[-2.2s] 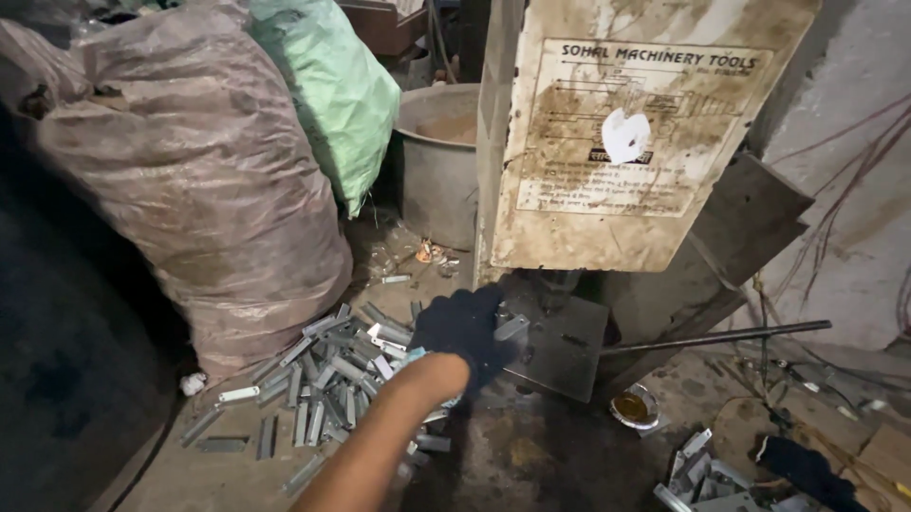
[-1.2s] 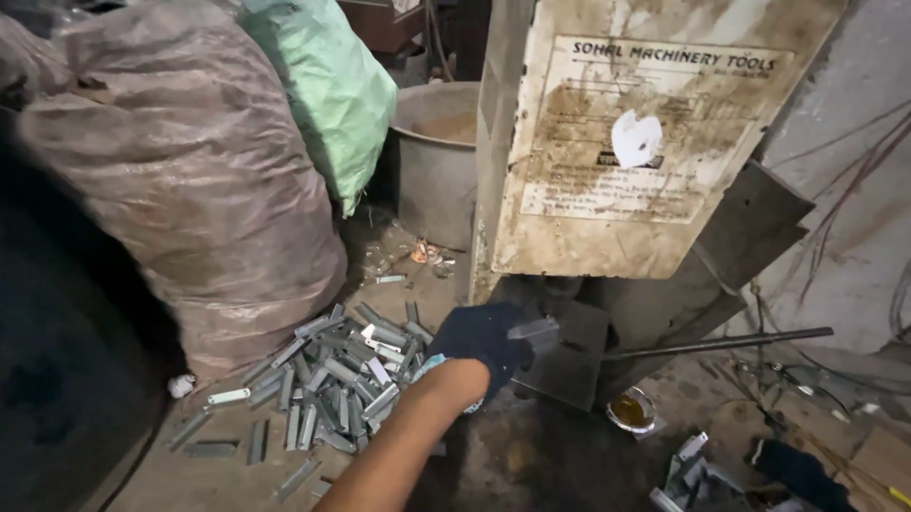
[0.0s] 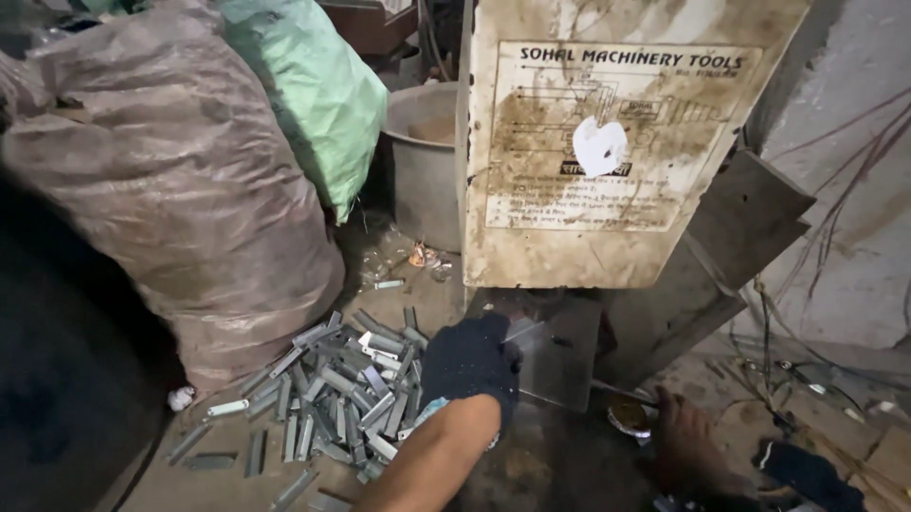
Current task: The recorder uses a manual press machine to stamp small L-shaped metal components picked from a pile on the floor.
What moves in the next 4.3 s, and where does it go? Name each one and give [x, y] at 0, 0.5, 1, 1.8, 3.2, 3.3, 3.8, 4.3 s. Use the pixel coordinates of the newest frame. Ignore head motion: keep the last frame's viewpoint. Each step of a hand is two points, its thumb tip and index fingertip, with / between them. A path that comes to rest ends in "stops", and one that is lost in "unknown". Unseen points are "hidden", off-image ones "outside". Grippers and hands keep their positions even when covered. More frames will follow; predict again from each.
long metal press lever: [658, 404] [711, 340] [714, 343] [714, 343] [652, 404] [688, 388] [715, 359] [722, 353]
left hand: [516, 340]/[518, 307] [501, 336]/[498, 317] [505, 353]/[507, 321] [507, 355]/[502, 339] [492, 328]/[505, 311] [495, 332]/[493, 317] [482, 329]/[509, 316] [466, 323]/[461, 308]
right hand: [657, 433]/[667, 395] [684, 511]/[693, 467] outside/[734, 477] [715, 379]/[716, 313] [628, 444]/[652, 395] [667, 408]/[678, 368] [661, 391]/[682, 345] [656, 381]/[685, 341]

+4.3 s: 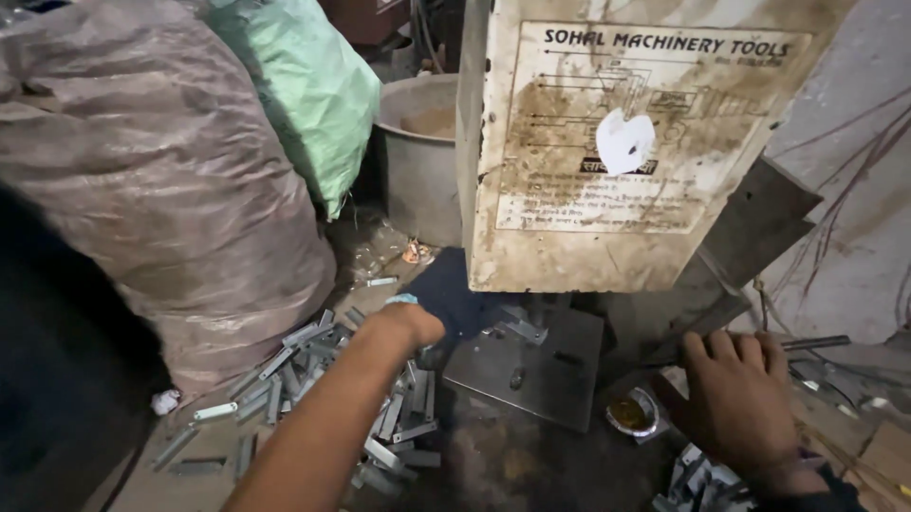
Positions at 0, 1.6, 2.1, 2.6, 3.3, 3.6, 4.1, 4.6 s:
long metal press lever: [729, 354] [724, 364] [724, 364] [724, 364] [724, 364] [724, 364] [724, 364] [705, 355]
small L-shaped metal bracket: hidden hidden hidden hidden [553, 387] [516, 371] [497, 324] [530, 352]
left hand: [471, 323]/[466, 307] [512, 354]/[510, 318] [438, 394]/[420, 376] [435, 430]/[437, 416] [538, 404]/[544, 378] [498, 368]/[506, 349] [510, 357]/[498, 342] [526, 368]/[508, 347]
right hand: [661, 381]/[689, 342] outside/[634, 504] unknown

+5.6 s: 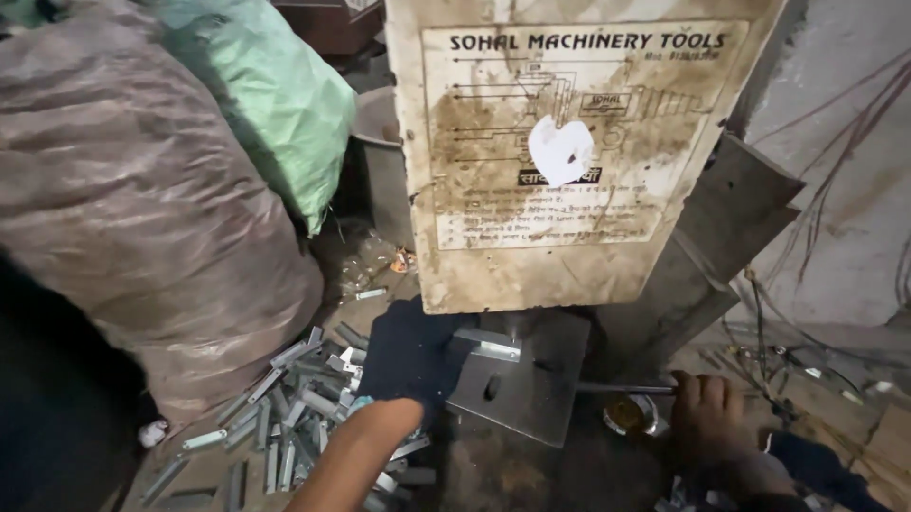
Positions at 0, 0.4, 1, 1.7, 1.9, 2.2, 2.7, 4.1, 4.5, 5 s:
long metal press lever: [669, 391] [649, 407] [709, 373] [716, 354] [713, 354] [710, 356] [692, 388] [702, 376] [717, 364] [714, 364]
small L-shaped metal bracket: [491, 343] [496, 342] [504, 346] [521, 345] [518, 349] [507, 349] [507, 355] [494, 347] [494, 352] [435, 341]
left hand: [466, 341]/[474, 319] [473, 343]/[475, 316] [478, 343]/[488, 323] [517, 371]/[512, 347] [506, 367]/[501, 351] [497, 366]/[496, 326] [491, 372]/[488, 333] [481, 361]/[470, 323] [489, 371]/[471, 308] [458, 344]/[453, 306]
right hand: [674, 402]/[683, 374] [630, 447]/[647, 392] [697, 407]/[721, 368] [705, 398]/[733, 336] [701, 397]/[731, 336] [698, 397]/[726, 337] [684, 434]/[706, 375] [686, 418]/[710, 370] [693, 408]/[717, 346] [692, 405]/[713, 345]

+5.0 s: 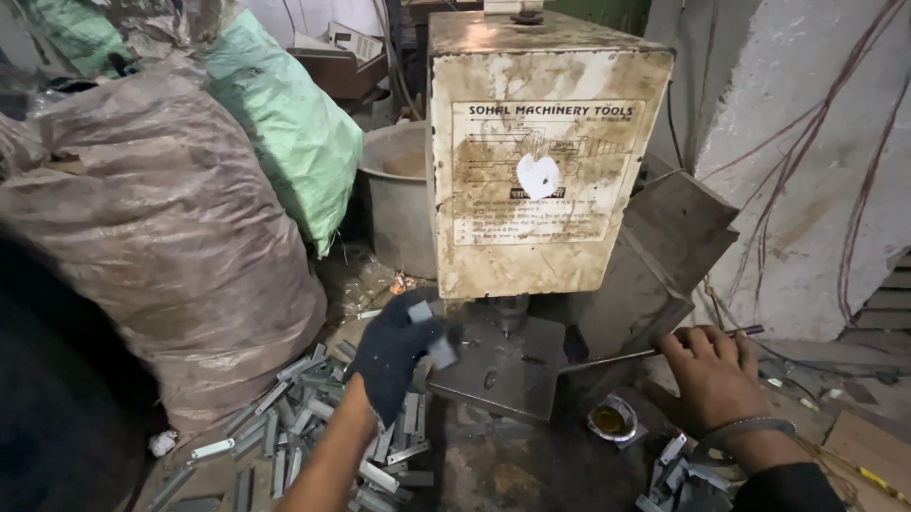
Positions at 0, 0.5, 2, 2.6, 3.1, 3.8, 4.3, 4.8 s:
long metal press lever: [660, 350] [659, 355] [644, 386] [664, 351] [660, 350] [644, 378] [655, 391] [633, 406]
small L-shaped metal bracket: [431, 334] [495, 345] [488, 339] [489, 345] [489, 359] [487, 353] [489, 343] [487, 338]
left hand: [451, 334]/[446, 306] [504, 358]/[489, 308] [485, 349]/[477, 315] [493, 364]/[473, 332] [483, 346]/[465, 339] [487, 368]/[474, 348] [478, 346]/[471, 323] [476, 340]/[472, 320]
right hand: [646, 387]/[661, 337] [643, 398]/[662, 344] [627, 420]/[639, 382] [639, 385]/[654, 338] [638, 390]/[651, 342] [642, 401]/[649, 362] [654, 399]/[659, 380] [626, 400]/[639, 397]

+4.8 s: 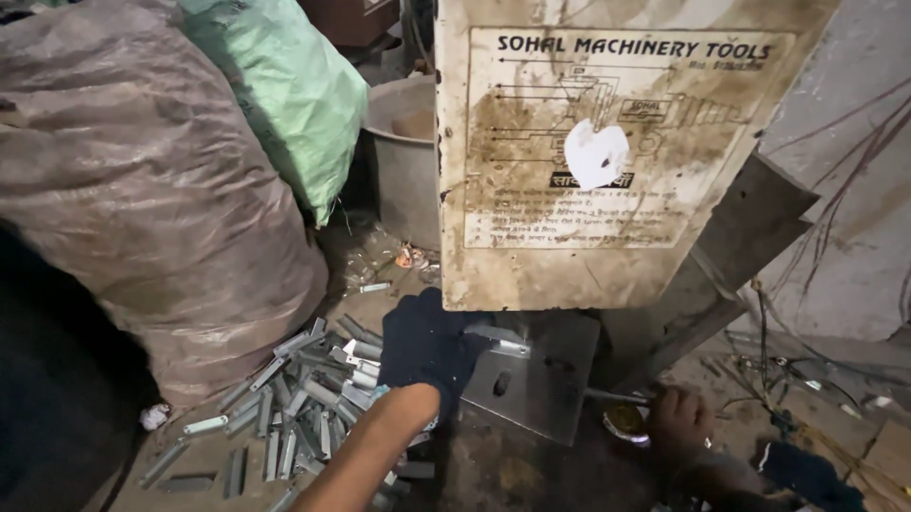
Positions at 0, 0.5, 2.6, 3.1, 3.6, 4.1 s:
long metal press lever: [658, 405] [650, 405] [738, 384] [738, 384] [690, 399] [671, 395]
small L-shaped metal bracket: hidden hidden outside [503, 366] [512, 360] [510, 344]
left hand: [487, 341]/[484, 317] [494, 339]/[482, 307] [494, 473]/[528, 442] [502, 388]/[497, 346] [510, 385]/[508, 341] [506, 365]/[500, 317]
right hand: [651, 399]/[666, 397] [648, 415]/[658, 397] outside/[592, 506] [651, 415]/[655, 390] [703, 418]/[712, 391] [678, 411]/[691, 390]

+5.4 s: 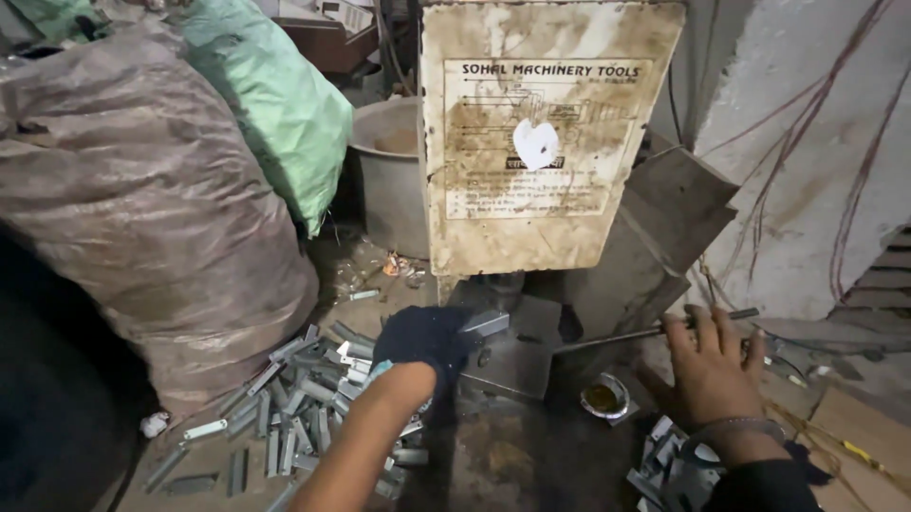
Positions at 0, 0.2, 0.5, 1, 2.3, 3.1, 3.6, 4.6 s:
long metal press lever: [656, 331] [660, 328] [663, 332] [661, 332] [614, 386] [668, 332] [666, 328] [656, 334]
small L-shaped metal bracket: [487, 324] [493, 329] [492, 342] [480, 334] [480, 320] [482, 320] [489, 328] [498, 318]
left hand: [476, 340]/[473, 320] [477, 350]/[483, 327] [476, 339]/[475, 322] [474, 345]/[464, 323] [476, 318]/[460, 311] [477, 326]/[459, 311] [492, 345]/[467, 329] [479, 337]/[479, 318]
right hand: [642, 374]/[673, 312] [638, 377]/[664, 314] [640, 379]/[665, 318] [637, 372]/[659, 317] [576, 438]/[618, 370] [644, 370]/[666, 318] [645, 380]/[661, 318] [636, 380]/[653, 322]

